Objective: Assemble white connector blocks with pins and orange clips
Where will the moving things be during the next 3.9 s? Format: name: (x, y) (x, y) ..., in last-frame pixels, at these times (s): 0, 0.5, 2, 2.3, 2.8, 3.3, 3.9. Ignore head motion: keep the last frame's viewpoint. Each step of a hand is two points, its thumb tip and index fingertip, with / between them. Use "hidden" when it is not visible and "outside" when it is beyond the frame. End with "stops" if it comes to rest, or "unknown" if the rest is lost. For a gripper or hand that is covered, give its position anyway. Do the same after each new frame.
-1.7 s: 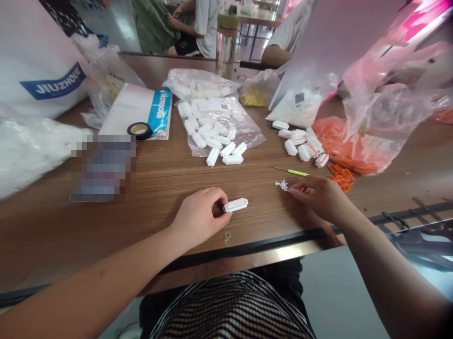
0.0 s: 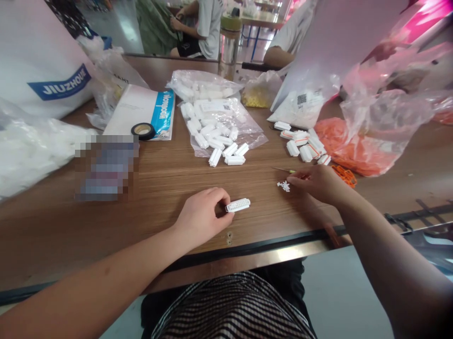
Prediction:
right hand: (291, 178)/(293, 185) (290, 184)/(292, 187) (241, 201)/(242, 206) (241, 202)/(241, 206) (244, 207)/(239, 208) (292, 185)/(289, 186) (297, 188)/(296, 189)

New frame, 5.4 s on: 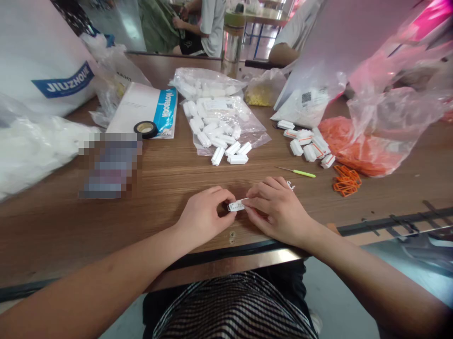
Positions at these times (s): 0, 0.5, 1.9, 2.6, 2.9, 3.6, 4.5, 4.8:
right hand: (248, 207)/(245, 208) (295, 187)/(294, 188) (259, 200)/(258, 203) (247, 201)/(248, 204) (248, 201)/(249, 204) (254, 203)/(248, 203) (298, 182)/(299, 186) (292, 182)/(295, 186)

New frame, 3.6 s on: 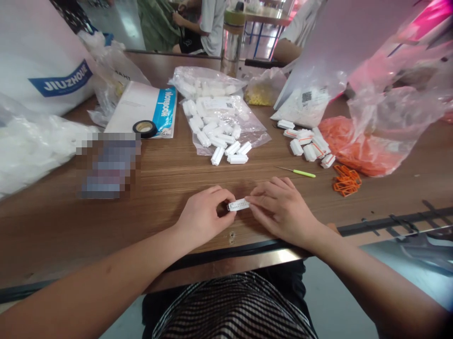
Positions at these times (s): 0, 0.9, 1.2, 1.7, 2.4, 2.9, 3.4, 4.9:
right hand: (255, 203)/(249, 203) (298, 182)/(299, 185) (293, 182)/(295, 185) (255, 201)/(255, 205) (246, 203)/(247, 207) (246, 202)/(246, 208) (248, 206)/(244, 210) (295, 184)/(296, 186)

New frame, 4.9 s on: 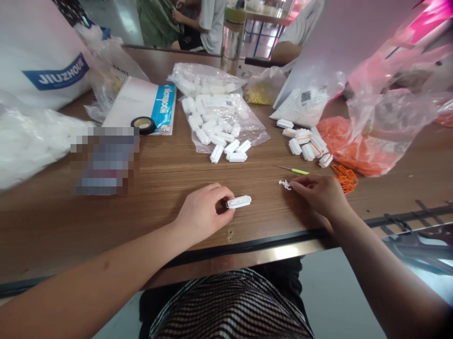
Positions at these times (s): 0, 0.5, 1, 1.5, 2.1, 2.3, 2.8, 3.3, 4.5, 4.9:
right hand: (293, 183)/(294, 185) (247, 199)/(248, 204) (246, 198)/(248, 205) (249, 201)/(243, 203) (249, 207)/(248, 212) (287, 181)/(286, 184) (293, 184)/(291, 187) (297, 187)/(300, 193) (247, 197)/(248, 201) (250, 201)/(245, 201)

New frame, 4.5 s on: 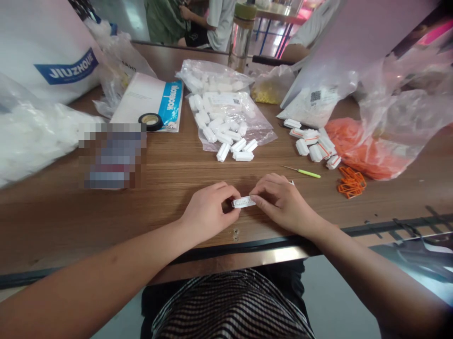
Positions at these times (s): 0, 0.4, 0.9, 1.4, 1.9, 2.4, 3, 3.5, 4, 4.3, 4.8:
right hand: (254, 197)/(254, 201) (257, 201)/(251, 201) (258, 204)/(252, 205) (300, 191)/(298, 194) (292, 191)/(293, 195) (255, 197)/(257, 202) (256, 202)/(256, 208) (296, 180)/(296, 184) stops

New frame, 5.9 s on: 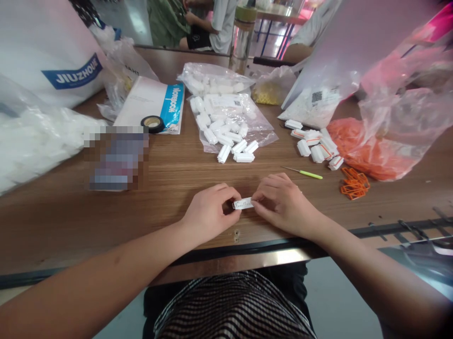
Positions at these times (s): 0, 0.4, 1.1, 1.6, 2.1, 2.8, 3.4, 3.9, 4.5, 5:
small white pin: hidden hidden hidden (304, 192) (303, 192) (265, 199) hidden hidden hidden hidden
right hand: (255, 202)/(255, 207) (256, 206)/(256, 211) (297, 188)/(295, 189) (308, 187)/(300, 184) (308, 193)/(300, 192) (271, 200)/(270, 203) (256, 201)/(256, 206) (256, 206)/(254, 211) (292, 180)/(293, 184) (266, 196)/(265, 200)

